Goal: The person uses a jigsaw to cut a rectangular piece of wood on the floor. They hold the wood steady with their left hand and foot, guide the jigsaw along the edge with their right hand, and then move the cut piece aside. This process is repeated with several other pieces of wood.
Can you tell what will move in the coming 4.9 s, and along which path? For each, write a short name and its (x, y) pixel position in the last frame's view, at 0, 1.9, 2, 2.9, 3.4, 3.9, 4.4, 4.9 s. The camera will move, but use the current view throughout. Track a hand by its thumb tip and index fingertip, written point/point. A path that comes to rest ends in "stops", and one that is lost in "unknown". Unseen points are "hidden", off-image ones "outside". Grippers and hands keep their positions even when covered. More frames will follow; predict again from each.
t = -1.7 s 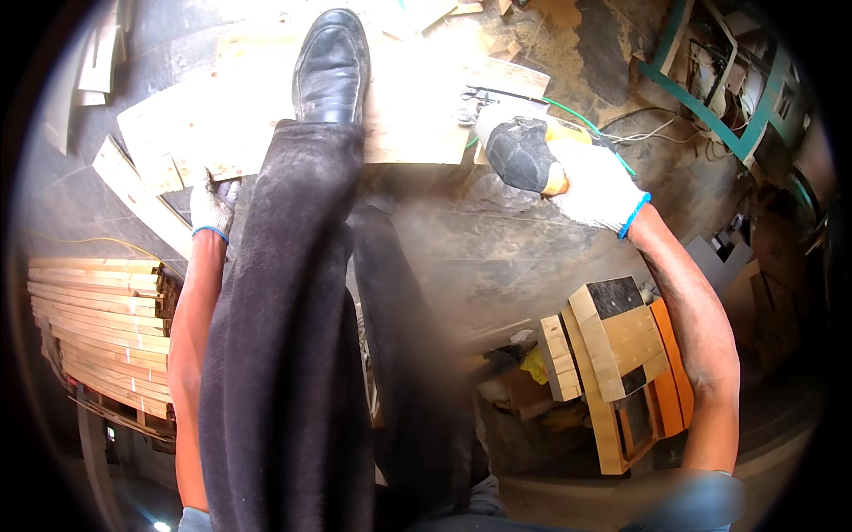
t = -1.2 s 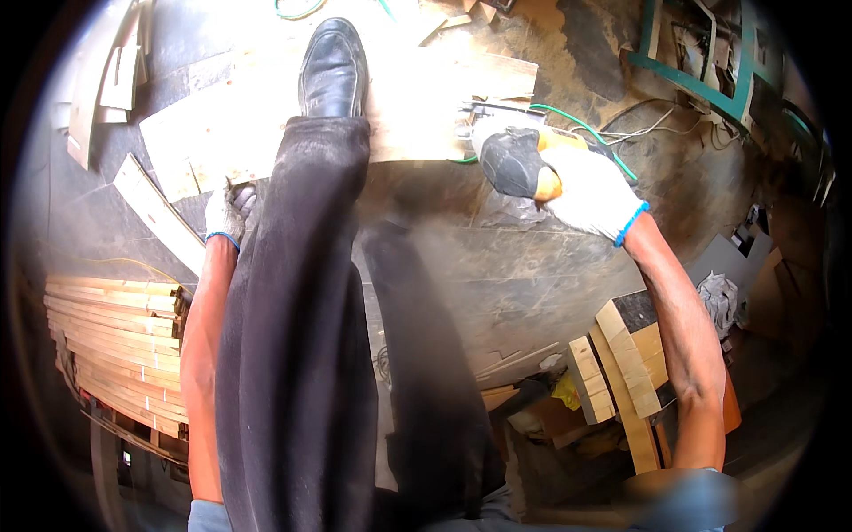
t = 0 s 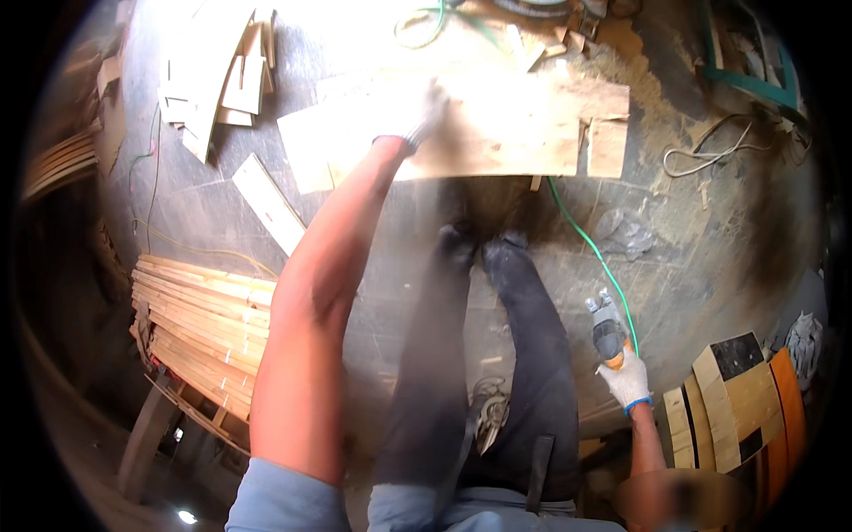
orange and black jigsaw with green cord: (607, 330) (593, 301) (596, 303) (650, 226) (646, 148) (647, 148) (628, 142) (623, 136)
notched pale wooden board: (453, 129) (463, 114) (466, 114) (456, 113) (442, 120) (438, 122) (507, 139) (511, 138)
left hand: (441, 96)/(428, 80) (498, 164)/(501, 165) (505, 167)/(510, 169) (406, 196)/(409, 194) (410, 146)/(410, 156) (401, 147)/(403, 150) (399, 149)/(397, 151) (395, 158)/(393, 158)
right hand: (602, 366)/(611, 353) (584, 340)/(597, 326) (588, 340)/(600, 326) (663, 269)/(663, 255) (674, 188)/(670, 181) (690, 189)/(675, 175) (678, 172)/(662, 162) (667, 156)/(653, 150)

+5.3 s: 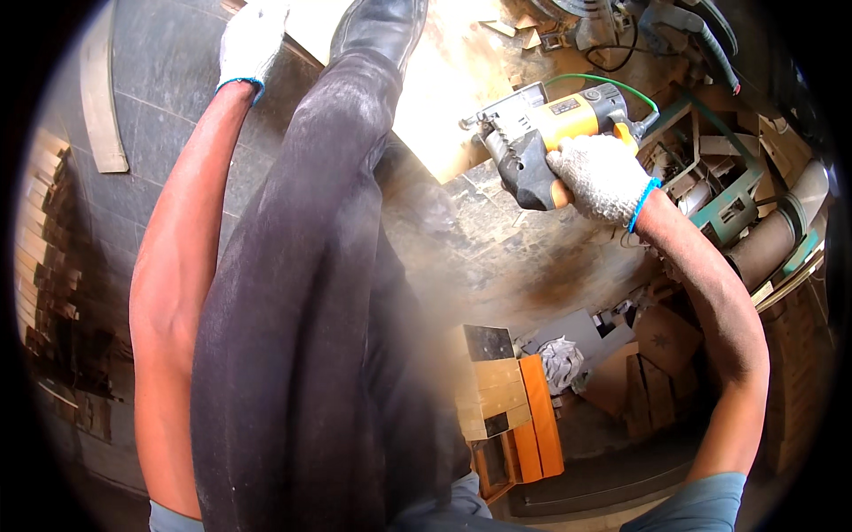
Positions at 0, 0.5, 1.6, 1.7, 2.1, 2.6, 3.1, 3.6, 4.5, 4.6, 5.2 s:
orange and black jigsaw with green cord: (546, 140) (544, 139) (536, 145) (535, 137) (518, 161) (509, 165) (513, 164) (499, 163) (492, 164) stops
notched pale wooden board: (419, 66) (415, 68) (434, 51) (435, 41) (436, 52) (433, 53) (437, 59) (434, 51) (409, 55) (411, 50) (419, 48)
left hand: (277, 8)/(272, 11) (282, 2)/(279, 8) outside outside outside outside outside outside outside stops
right hand: (571, 182)/(565, 172) (566, 179)/(565, 171) (554, 186)/(552, 176) (553, 178)/(552, 166) (534, 199)/(535, 184) (519, 205)/(520, 187) (521, 201)/(523, 188) (507, 205)/(509, 195) (497, 213)/(503, 197) (497, 215)/(503, 198) (495, 211)/(497, 200)

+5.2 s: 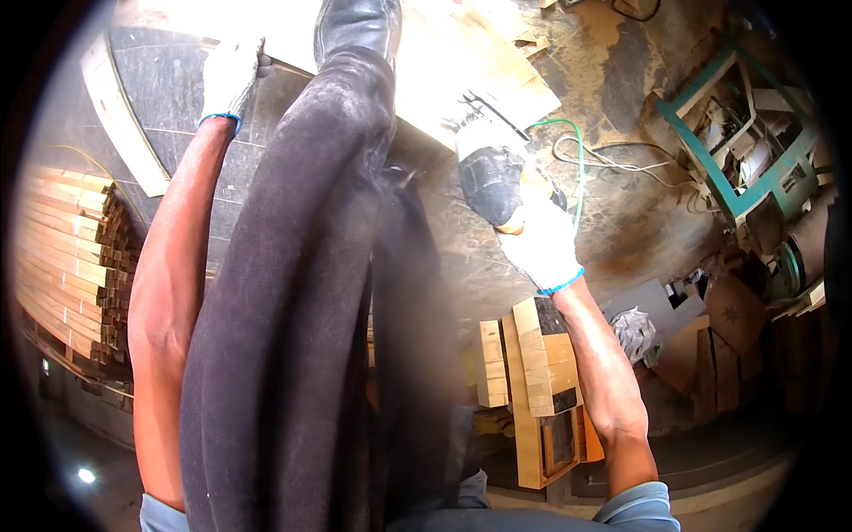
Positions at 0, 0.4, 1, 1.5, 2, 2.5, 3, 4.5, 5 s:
orange and black jigsaw with green cord: (495, 166) (492, 166) (503, 171) (492, 161) (507, 189) (530, 263) (515, 298) (418, 306) hidden
notched pale wooden board: (402, 51) (401, 46) (403, 51) (404, 49) (371, 15) (357, 8) (309, 26) hidden hidden
left hand: (260, 35)/(263, 45) (261, 37)/(263, 47) (259, 34)/(265, 37) (259, 35)/(265, 41) (261, 34)/(264, 42) (393, 95)/(386, 93) (358, 154)/(378, 144) (172, 263)/(179, 261) (129, 164)/(133, 163)
right hand: (506, 221)/(507, 208) (506, 216)/(506, 206) (522, 222)/(522, 211) (499, 221)/(506, 182) (516, 243)/(525, 220) (513, 309)/(526, 291) (502, 319)/(507, 318) (405, 318)/(406, 317) (240, 223)/(251, 223)

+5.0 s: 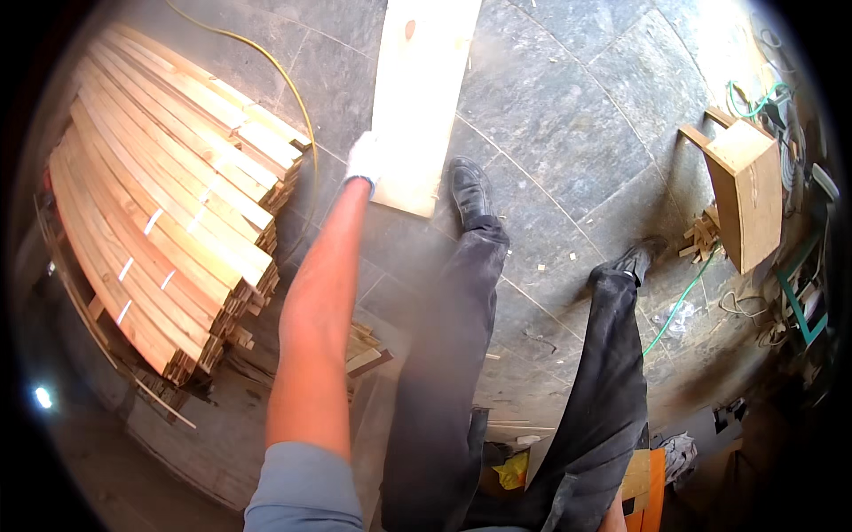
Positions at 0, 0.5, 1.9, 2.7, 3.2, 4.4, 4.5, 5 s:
orange and black jigsaw with green cord: hidden hidden hidden hidden hidden (761, 388) (764, 383) (742, 380)
pale wooden board with dark knot: (419, 93) (421, 93) (468, 115) (749, 216) (752, 210) (702, 165) (709, 183) (760, 219)
left hand: (389, 141)/(383, 143) (377, 107)/(378, 118) (402, 131)/(389, 142) (748, 166)/(736, 156) (748, 180)/(744, 153) (653, 134)/(621, 138) (663, 156)/(636, 158) (772, 209)/(767, 184)
right hand: (629, 315)/(626, 317) (565, 182)/(569, 188) (595, 410)/(589, 412) (647, 407)/(641, 406) (660, 411)/(657, 409) (757, 408)/(754, 403) (764, 398)/(762, 390) (732, 407)/(735, 400)

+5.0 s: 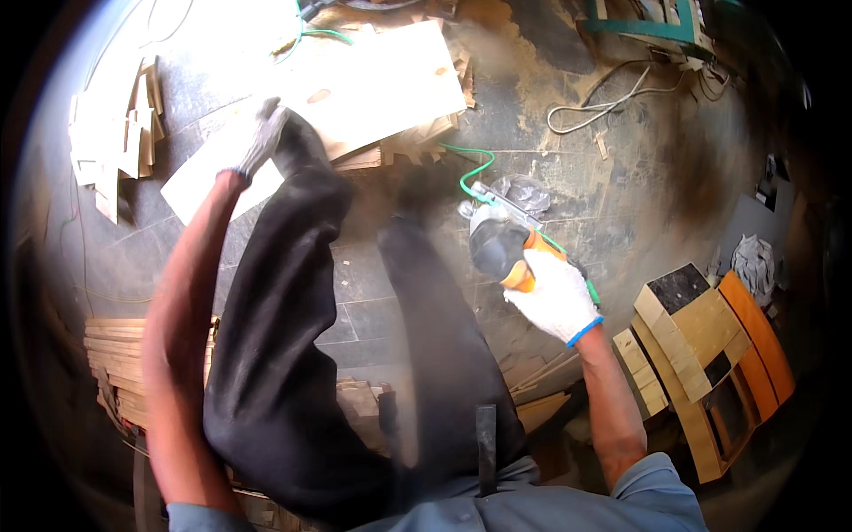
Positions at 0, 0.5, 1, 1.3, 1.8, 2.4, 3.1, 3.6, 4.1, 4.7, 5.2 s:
orange and black jigsaw with green cord: (503, 242) (531, 274) (515, 274) (504, 271) (497, 192) (465, 156) (456, 159) (446, 124) (451, 120) (453, 111) (452, 102)
pale wooden board with dark knot: (322, 117) (351, 109) (347, 104) (347, 104) (347, 104) (332, 133) (334, 129) (334, 131) stops
left hand: (296, 111)/(288, 99) (359, 82)/(349, 71) (440, 193)/(445, 187) (478, 149)/(470, 145) (245, 149)/(257, 148) (237, 210)/(249, 205) (232, 206)/(245, 203) (236, 206)/(248, 205) (241, 213)/(252, 208) stops
right hand: (516, 288)/(526, 271) (529, 323)/(540, 303) (518, 342)/(530, 314) (498, 325)/(514, 288) (490, 239)/(492, 233) (463, 194)/(468, 188) (450, 206)/(460, 194) (445, 164)/(456, 153) (453, 160)/(465, 151) (461, 156)/(472, 138) (472, 139)/(473, 115)

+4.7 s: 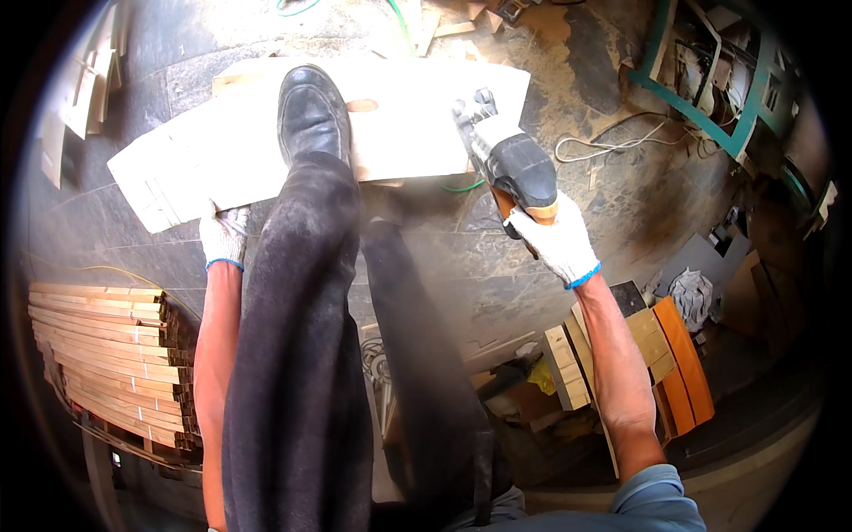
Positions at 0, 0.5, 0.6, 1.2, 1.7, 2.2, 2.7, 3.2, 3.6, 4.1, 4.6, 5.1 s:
orange and black jigsaw with green cord: (510, 160) (515, 153) (515, 151) (527, 142) (525, 143) (517, 142) (510, 148) (475, 214) (469, 217) (475, 212) (480, 206) (484, 189)
right hand: (509, 218)/(519, 195) (529, 208)/(531, 174) (533, 208)/(533, 172) (561, 183)/(552, 155) (557, 182)/(548, 152) (550, 181)/(540, 152) (544, 182)/(537, 157) (467, 265)/(478, 243) (457, 264)/(467, 247) (461, 259)/(468, 241) (463, 249)/(469, 240) (468, 235)/(477, 226)

